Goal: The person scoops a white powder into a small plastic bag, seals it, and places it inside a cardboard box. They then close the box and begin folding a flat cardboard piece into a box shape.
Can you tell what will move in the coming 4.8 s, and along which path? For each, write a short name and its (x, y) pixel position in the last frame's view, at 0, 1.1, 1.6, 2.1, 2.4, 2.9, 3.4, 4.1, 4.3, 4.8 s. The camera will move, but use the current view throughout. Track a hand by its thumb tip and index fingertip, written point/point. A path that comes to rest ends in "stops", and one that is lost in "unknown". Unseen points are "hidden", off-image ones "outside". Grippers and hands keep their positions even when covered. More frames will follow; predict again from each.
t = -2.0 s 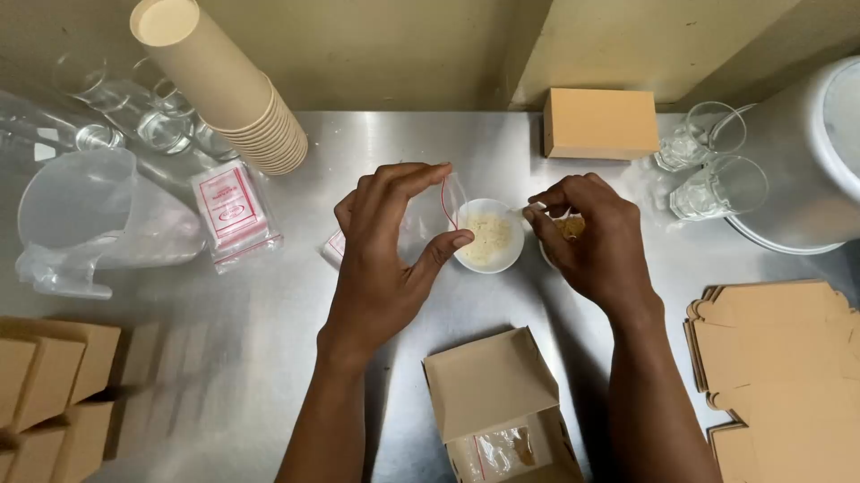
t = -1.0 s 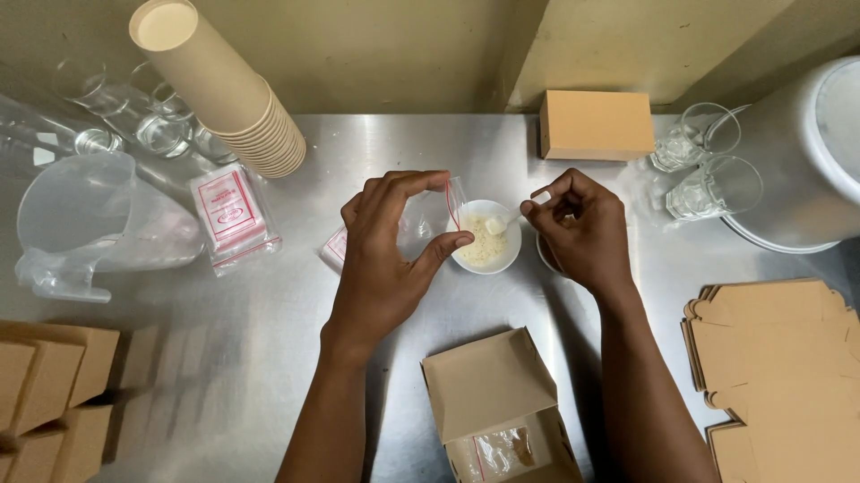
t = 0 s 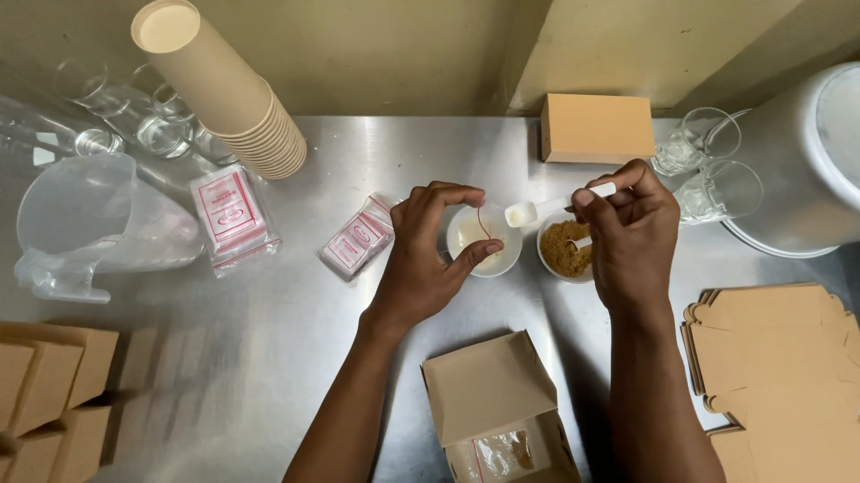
small clear zip bag: (466, 227) (468, 226) (442, 209) (444, 210) (445, 210) (446, 211) (463, 226) (475, 232) stops
white plastic spoon: (558, 204) (538, 212) (505, 224) (505, 223) (510, 217) (521, 209) (548, 203) (511, 221) (517, 221) (518, 218)
left hand: (498, 242)/(480, 198) (498, 236)/(481, 192) (475, 222)/(449, 178) (477, 225)/(453, 178) (478, 227)/(454, 179) (477, 228)/(456, 181) (493, 239)/(474, 193) (505, 246)/(490, 203) stops
right hand: (578, 192)/(597, 192) (557, 210)/(577, 204) (505, 231)/(514, 226) (511, 222)/(515, 214) (517, 213)/(530, 206) (536, 201)/(550, 198) (568, 192)/(590, 192) (515, 228)/(529, 219) (522, 225)/(537, 217) (526, 221)/(543, 215)

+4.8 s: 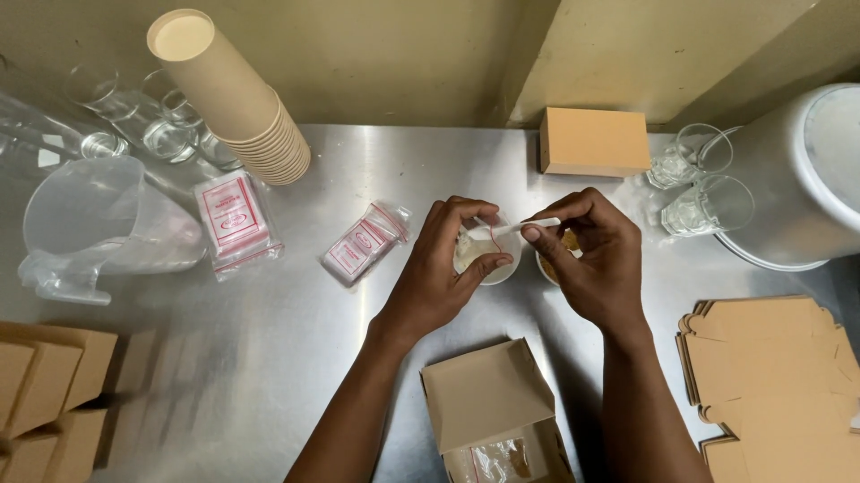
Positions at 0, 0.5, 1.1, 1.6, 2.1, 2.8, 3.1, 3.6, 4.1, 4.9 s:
small clear zip bag: (477, 241) (481, 244) (436, 219) (431, 215) (437, 217) (458, 235) (471, 242) (476, 240) (479, 243) (484, 246)
white plastic spoon: (519, 227) (516, 231) (536, 213) (505, 236) (519, 229) (548, 217) (537, 223) (519, 231) (516, 231) (506, 240)
left hand: (509, 256)/(496, 216) (509, 259)/(504, 219) (467, 232)/(446, 190) (463, 229)/(440, 186) (468, 232)/(447, 190) (485, 252)/(473, 207) (500, 260)/(490, 214) (503, 256)/(493, 213) (507, 259)/(499, 216) (511, 261)/(504, 220)
right hand: (526, 230)/(543, 224) (515, 231)/(534, 225) (559, 201)/(570, 207) (513, 233)/(523, 235) (530, 219)/(543, 224) (570, 199)/(586, 207) (557, 208)/(576, 213) (528, 235)/(538, 228) (530, 227)/(543, 226) (507, 235)/(523, 243)

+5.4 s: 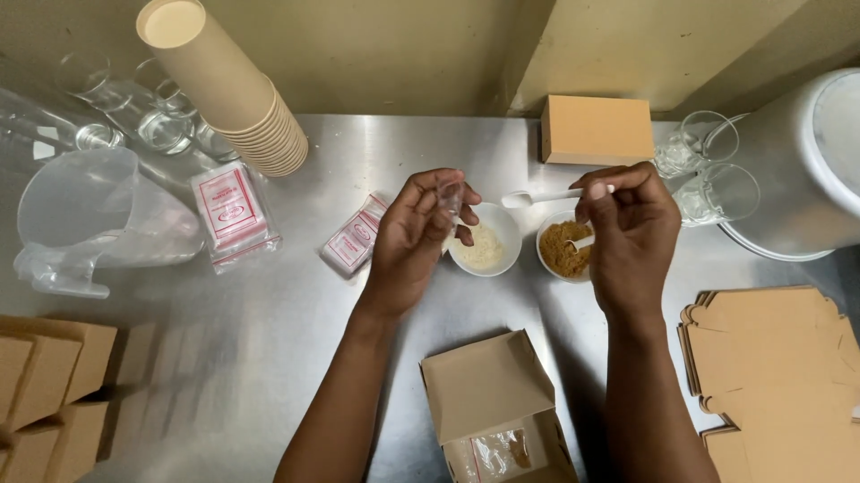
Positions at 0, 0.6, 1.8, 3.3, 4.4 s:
small clear zip bag: (447, 209) (424, 209) (441, 210) stops
white plastic spoon: (555, 196) (517, 216) (502, 227) (505, 238) (500, 244)
left hand: (446, 210)/(458, 176) (411, 192)/(440, 171) (478, 227)/(452, 179) stops
right hand: (595, 181)/(598, 190) (522, 207)/(541, 207) (505, 218)/(522, 221) (518, 234)/(520, 229) (508, 242)/(509, 238)

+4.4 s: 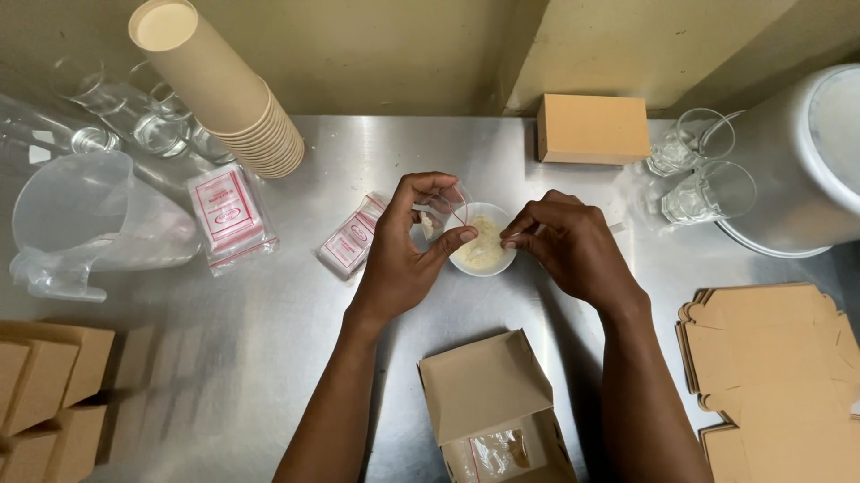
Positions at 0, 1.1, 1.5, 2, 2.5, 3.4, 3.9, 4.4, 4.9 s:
small clear zip bag: (439, 211) (442, 211) (442, 212) (443, 211) (441, 212) (460, 224) (437, 219) (483, 250) (513, 240)
white plastic spoon: (497, 244) (513, 221) (502, 226) (512, 221) (516, 220) (527, 209) (502, 229) hidden hidden
left hand: (478, 228)/(453, 180) (479, 229)/(453, 183) (479, 228)/(453, 182) (479, 228)/(455, 182) (479, 227)/(454, 181) (491, 238)/(472, 194) (422, 206)/(451, 178) (467, 241)/(510, 223) (508, 246)/(505, 222)
right hand: (505, 242)/(506, 238) (522, 206)/(535, 208) (503, 222)/(513, 219) (517, 211)/(531, 209) (528, 206)/(542, 206) (546, 210)/(563, 206) (510, 224)/(518, 212) (498, 250)/(494, 213) (515, 239)/(522, 232)

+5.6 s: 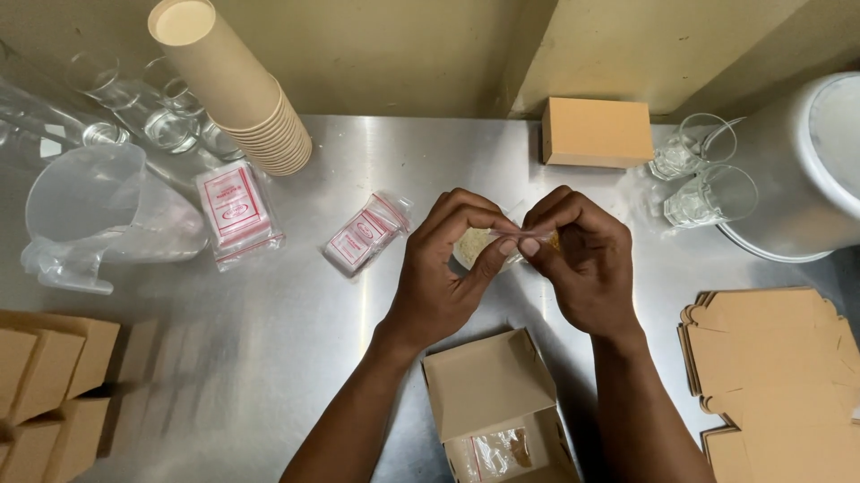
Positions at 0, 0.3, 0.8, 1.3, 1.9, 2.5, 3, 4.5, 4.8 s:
small clear zip bag: (517, 244) (517, 239) (515, 241) (514, 245) (514, 244) (517, 237) (517, 251) (537, 306) (570, 363)
left hand: (513, 236)/(517, 234) (505, 230)/(511, 228) (509, 234)/(512, 231) (508, 237)/(505, 236) (498, 232)/(499, 230) (495, 230)/(497, 226) (517, 244)/(518, 237) (522, 277)/(523, 281) (538, 330)/(535, 323)
right hand: (519, 240)/(528, 238) (522, 236)/(527, 231) (520, 237)/(521, 233) (517, 239)/(520, 237) (523, 234)/(525, 235) (535, 229)/(540, 231) (520, 242)/(527, 240) (533, 270)/(549, 273) (558, 319)/(569, 279)

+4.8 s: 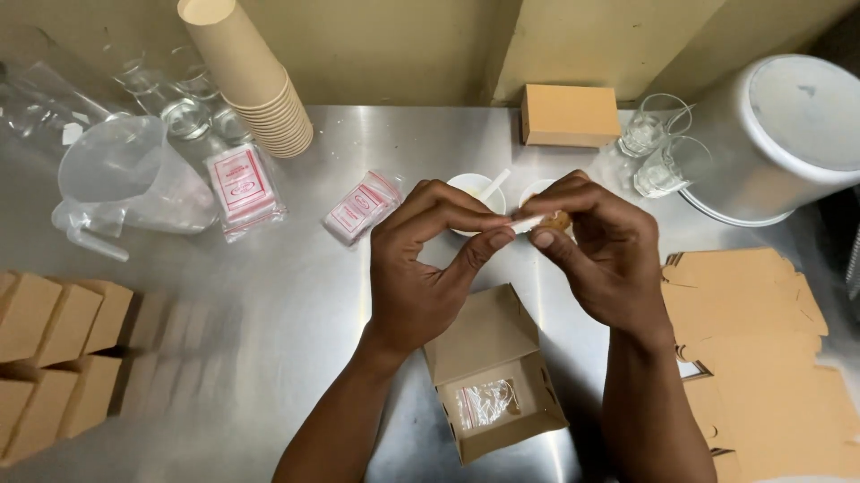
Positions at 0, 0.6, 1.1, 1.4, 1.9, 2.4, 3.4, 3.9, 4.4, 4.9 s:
small clear zip bag: (524, 224) (563, 359) (546, 400) (503, 442) (521, 436) (498, 440) (488, 418) hidden hidden hidden
brown cardboard box with hinged lid: (490, 373) (481, 366) (484, 373) (485, 375) (487, 373) (485, 374) (487, 366) (483, 393) (477, 377) (469, 360)
left hand: (505, 229)/(503, 226) (493, 436)/(456, 362) (486, 462)/(439, 363) (498, 462)/(444, 358) (499, 467)/(442, 358) (499, 467)/(441, 359) (430, 383)/(418, 313) (414, 421)/(430, 400) (415, 410)/(426, 380) (431, 413)/(417, 355)
right hand: (527, 239)/(534, 204) (580, 349)/(578, 342) (563, 383)/(561, 378) (523, 414)/(515, 403) (541, 401)/(539, 389) (518, 408)/(525, 404) (554, 368)/(573, 317) (554, 418)/(551, 404) (543, 411)/(548, 386) (493, 411)/(548, 364)

